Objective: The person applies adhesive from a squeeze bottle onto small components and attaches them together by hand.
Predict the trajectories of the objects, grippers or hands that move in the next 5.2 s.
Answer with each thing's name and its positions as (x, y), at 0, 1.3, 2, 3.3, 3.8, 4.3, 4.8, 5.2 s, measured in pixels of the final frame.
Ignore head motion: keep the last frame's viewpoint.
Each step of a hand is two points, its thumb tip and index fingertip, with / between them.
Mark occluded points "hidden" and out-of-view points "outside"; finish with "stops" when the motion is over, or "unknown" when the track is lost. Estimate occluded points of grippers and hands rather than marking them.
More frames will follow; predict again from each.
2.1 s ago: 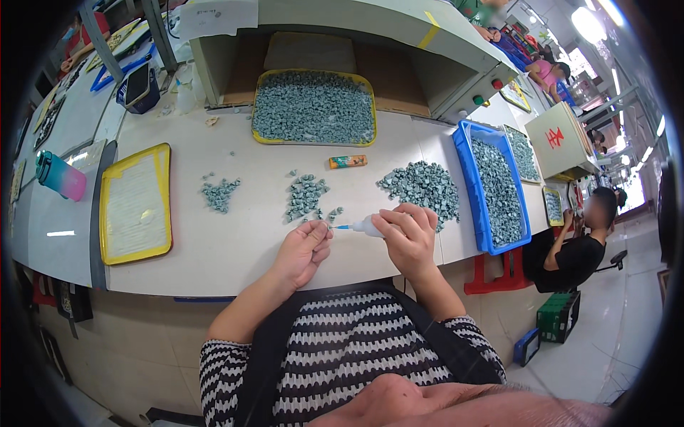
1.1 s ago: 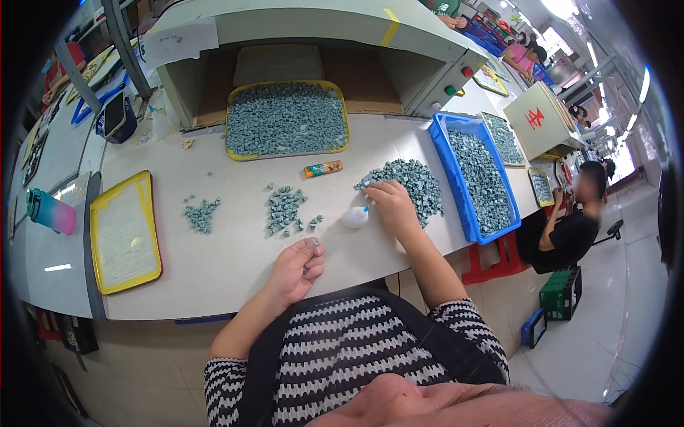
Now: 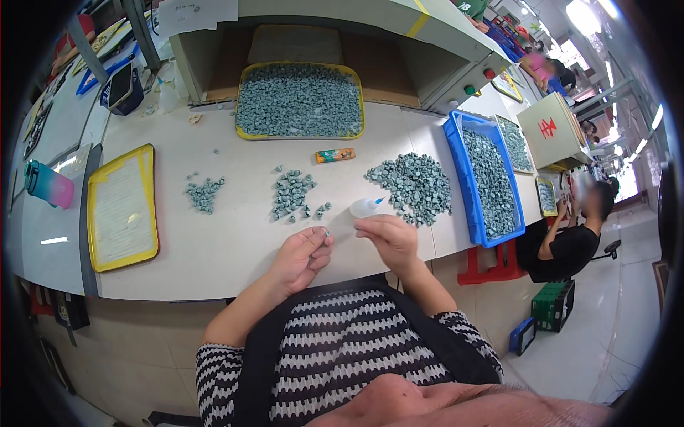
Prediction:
white glue squeeze bottle with blue nozzle: (364, 208) (364, 208) (366, 207) (359, 224) (356, 223) (379, 208) (362, 209) (362, 209)
handful of small grey-green components: (326, 232) (325, 235) (317, 247) (318, 235) stops
small grey-green component: (356, 227) (329, 234) hidden hidden hidden hidden hidden hidden
right hand: (359, 235)/(362, 223) (335, 238)/(332, 234) (360, 215)/(380, 190) (373, 224)/(366, 214) (374, 222)/(364, 213) (368, 216)/(379, 199) (397, 209)/(400, 199) (399, 216)/(399, 209)

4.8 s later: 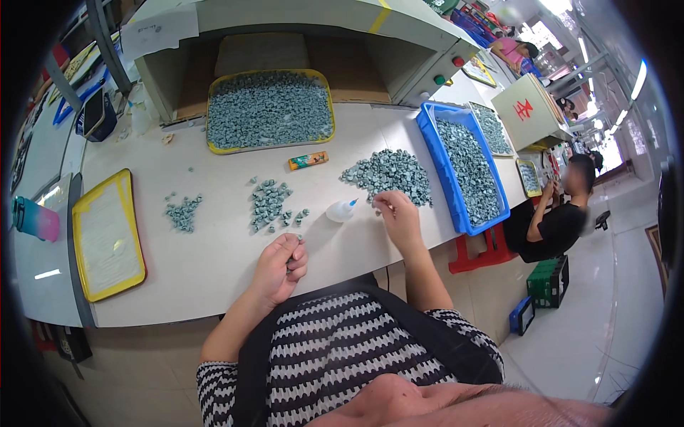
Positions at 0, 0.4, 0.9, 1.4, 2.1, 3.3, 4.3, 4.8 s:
small grey-green component: hidden (376, 204) (318, 236) (308, 238) (306, 238) hidden hidden hidden
right hand: (376, 206)/(379, 195) (380, 212)/(379, 206) (327, 240)/(323, 232) (316, 239)/(312, 231) (315, 243)/(311, 237) (318, 243)/(311, 228) (329, 229)/(331, 212) (342, 228)/(344, 209)

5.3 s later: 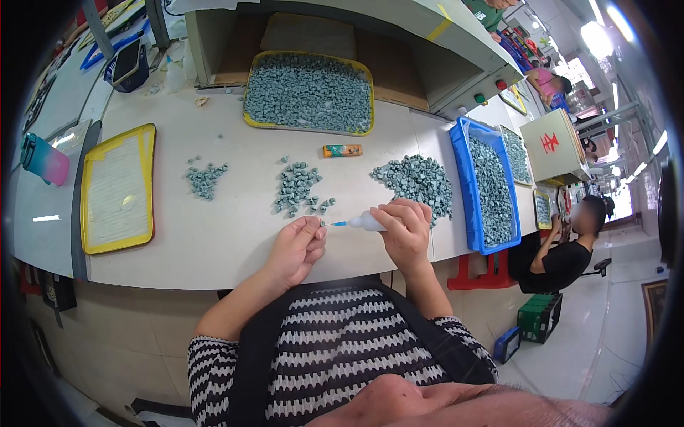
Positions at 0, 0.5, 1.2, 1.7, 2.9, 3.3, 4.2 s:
small grey-green component: hidden hidden hidden (403, 207) (335, 230) (331, 229) (325, 227)
right hand: (385, 222)/(376, 210) (384, 223)/(373, 210) (371, 217)/(377, 199) (403, 210)/(409, 204) (344, 234)/(339, 225) (352, 244)/(349, 233) (333, 234)/(332, 224)

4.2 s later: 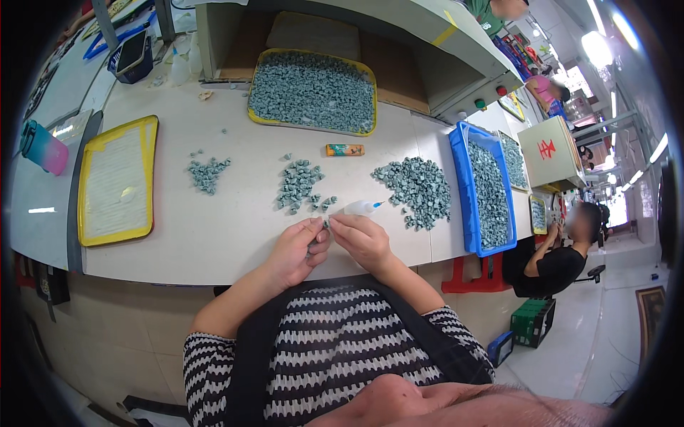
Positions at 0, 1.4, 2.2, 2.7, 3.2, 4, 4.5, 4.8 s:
white glue squeeze bottle with blue nozzle: (360, 209) (362, 211) (365, 219) (368, 220) (367, 222) (379, 215) (371, 210) (371, 210)
handful of small grey-green components: (325, 225) (319, 244) (329, 226) stops
right hand: (336, 232)/(335, 221) (354, 218)/(368, 196) (354, 228)/(363, 204) (368, 225)/(374, 208) (382, 224)/(373, 210) (381, 219)/(387, 204) (396, 212)/(396, 202) (400, 211)/(398, 203)

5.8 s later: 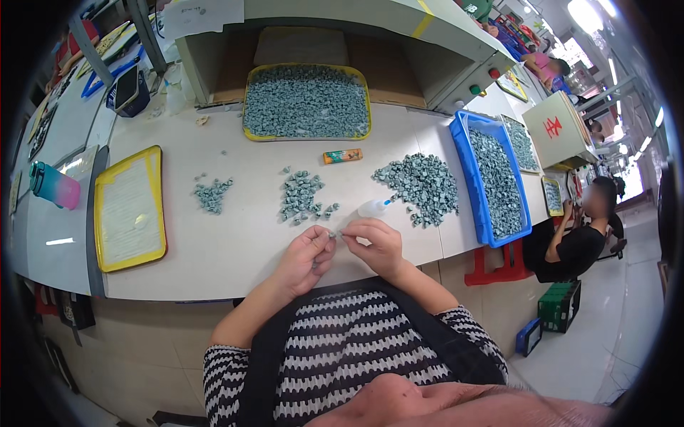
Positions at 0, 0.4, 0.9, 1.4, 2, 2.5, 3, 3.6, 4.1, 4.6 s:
handful of small grey-green components: (330, 235) (329, 233) (322, 227) (309, 256) (325, 246) (334, 239) (334, 233) (314, 242) stops
left hand: (323, 232)/(326, 236) (322, 231)/(324, 234) (315, 226)/(317, 228) (313, 234)/(313, 236) (319, 241)/(322, 248) (327, 235)/(327, 240) (326, 233)/(326, 240) (329, 237)/(326, 240) (333, 242)/(330, 243) (309, 219)/(313, 222)
right hand: (348, 236)/(348, 228) (343, 235)/(343, 229) (340, 256)/(333, 241) (348, 259)/(350, 254) (346, 247)/(343, 237) (346, 242)/(346, 231) (342, 238)/(343, 229) (341, 242)/(344, 238) (343, 244)/(344, 240) (343, 242)/(338, 226)

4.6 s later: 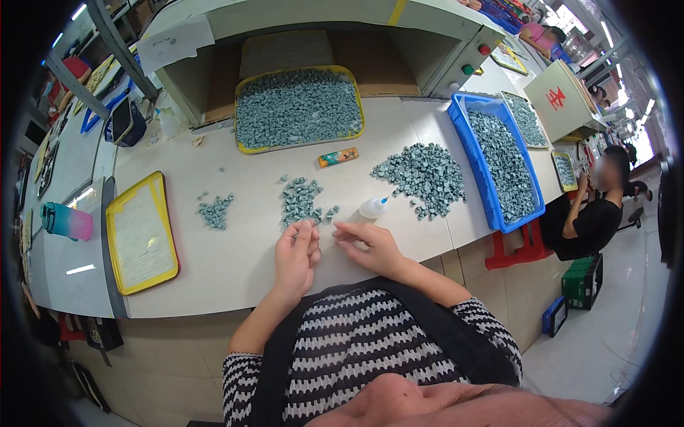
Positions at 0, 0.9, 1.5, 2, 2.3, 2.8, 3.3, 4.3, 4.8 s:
white glue squeeze bottle with blue nozzle: (373, 208) (373, 208) (373, 208) (373, 208) (373, 208) (368, 221) (365, 223) (371, 221) (361, 209)
handful of small grey-green components: (311, 250) (306, 248) (288, 246) (304, 249) (310, 243) (322, 234) stops
left hand: (306, 225)/(312, 227) (320, 239)/(323, 238) (297, 232)/(302, 228) (296, 233)/(303, 227) (312, 233)/(323, 236) (318, 235)/(325, 229) (314, 235)/(319, 233) stops
right hand: (344, 244)/(337, 228) (335, 239)/(330, 227) (337, 239)/(333, 227) (368, 227)/(374, 210) (371, 218)/(384, 193) (363, 231)/(366, 209) (370, 232)/(365, 210) (376, 226)/(371, 208) (374, 214)/(379, 193)

